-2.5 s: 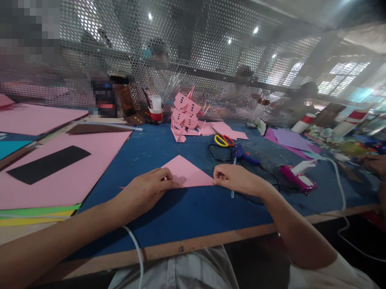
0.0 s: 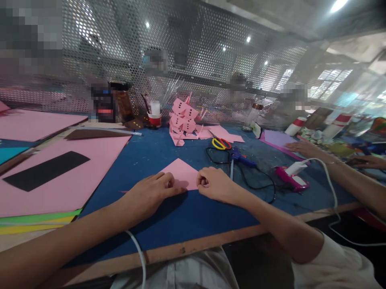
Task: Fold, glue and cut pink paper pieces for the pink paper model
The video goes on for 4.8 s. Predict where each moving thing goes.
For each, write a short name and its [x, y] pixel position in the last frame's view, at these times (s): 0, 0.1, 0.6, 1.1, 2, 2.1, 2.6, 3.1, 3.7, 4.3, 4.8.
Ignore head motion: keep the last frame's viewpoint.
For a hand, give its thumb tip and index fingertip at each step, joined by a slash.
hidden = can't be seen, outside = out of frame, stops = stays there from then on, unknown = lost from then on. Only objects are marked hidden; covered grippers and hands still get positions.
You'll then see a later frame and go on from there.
left hand: [166, 189]/[185, 190] [165, 189]/[186, 191] [165, 189]/[186, 191] [166, 189]/[186, 191] [169, 188]/[175, 191] [167, 187]/[173, 191] [171, 188]/[174, 189] [167, 189]/[167, 190] [158, 189]/[156, 190] [154, 189]/[152, 190] [143, 190]/[138, 192]
right hand: [202, 186]/[200, 187] [204, 186]/[202, 187] [217, 184]/[214, 185] [222, 184]/[217, 184] [184, 186]/[181, 186] [184, 186]/[183, 186] [181, 189]/[183, 186] stops

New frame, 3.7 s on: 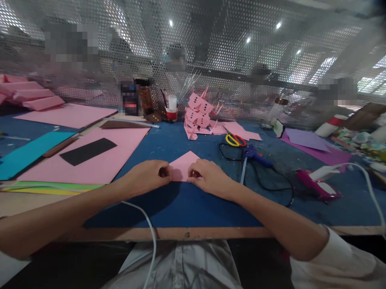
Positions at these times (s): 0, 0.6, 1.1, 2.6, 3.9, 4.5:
left hand: [170, 177]/[168, 178] [166, 176]/[165, 177] [157, 176]/[153, 177] [179, 176]/[181, 178] stops
right hand: [189, 180]/[191, 177] [189, 180]/[191, 177] [189, 180]/[191, 177] [193, 179]/[192, 177] [202, 181]/[203, 183] [197, 180]/[201, 180]

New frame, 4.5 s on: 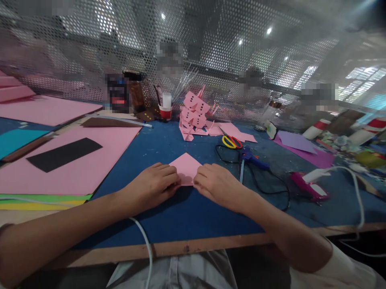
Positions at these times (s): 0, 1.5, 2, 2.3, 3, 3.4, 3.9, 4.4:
left hand: [178, 183]/[176, 187] [151, 181]/[151, 183] [154, 180]/[151, 181] [153, 180]/[150, 182] [153, 179]/[152, 179] [154, 178]/[149, 180] [153, 179]/[151, 177] [150, 177]/[155, 181]
right hand: [196, 185]/[199, 186] [219, 186]/[210, 188] [217, 183]/[215, 184] [216, 181]/[216, 184] [216, 182]/[216, 183] [217, 182]/[217, 183] [219, 182]/[218, 183] [223, 180]/[220, 181]

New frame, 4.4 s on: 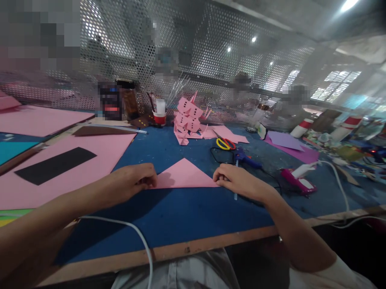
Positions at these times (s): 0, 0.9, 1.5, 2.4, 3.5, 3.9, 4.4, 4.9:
left hand: [147, 183]/[152, 187] [163, 186]/[163, 186] [170, 184]/[166, 185] [169, 185]/[179, 186] [167, 189]/[177, 189] [167, 191]/[181, 187] [163, 191]/[180, 189] [162, 191]/[186, 187]
right hand: [219, 181]/[216, 182] [219, 181]/[215, 182] [219, 181]/[215, 182] [212, 182]/[209, 185] [194, 185]/[188, 186] [191, 191]/[185, 188] [204, 193]/[197, 189] [219, 192]/[213, 189]

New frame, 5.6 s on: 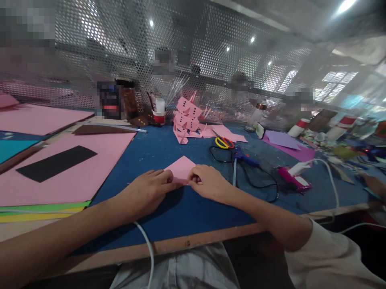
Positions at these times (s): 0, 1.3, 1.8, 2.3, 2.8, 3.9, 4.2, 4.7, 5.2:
left hand: [164, 187]/[182, 185] [174, 179]/[172, 181] [166, 180]/[165, 182] [153, 180]/[149, 181] [145, 181]/[142, 183] unknown
right hand: [191, 181]/[189, 182] [199, 182]/[197, 182] [208, 182]/[205, 183] [213, 182]/[210, 183] [217, 182]/[213, 183] [228, 177]/[226, 180] [213, 181]/[211, 182] [207, 185]/[207, 186] [196, 183]/[199, 183]

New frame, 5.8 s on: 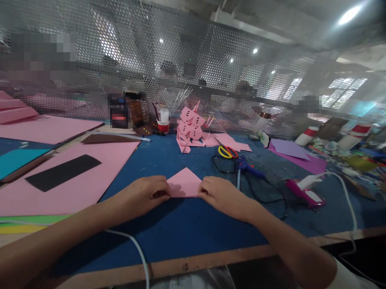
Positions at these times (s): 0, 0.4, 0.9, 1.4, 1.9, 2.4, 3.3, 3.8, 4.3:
left hand: [167, 195]/[168, 199] [166, 192]/[165, 194] [163, 193]/[157, 193] [158, 193]/[151, 193] [153, 193]/[148, 193] [152, 193]/[154, 196] [166, 199]/[183, 193] [165, 199]/[185, 195] [165, 198]/[188, 194]
right hand: [200, 193]/[202, 195] [205, 193]/[207, 196] [206, 194]/[211, 194] [208, 194]/[211, 194] [209, 193]/[211, 194] [209, 193]/[211, 194] [209, 194]/[210, 194] [209, 193]/[211, 194] [217, 194]/[214, 194]

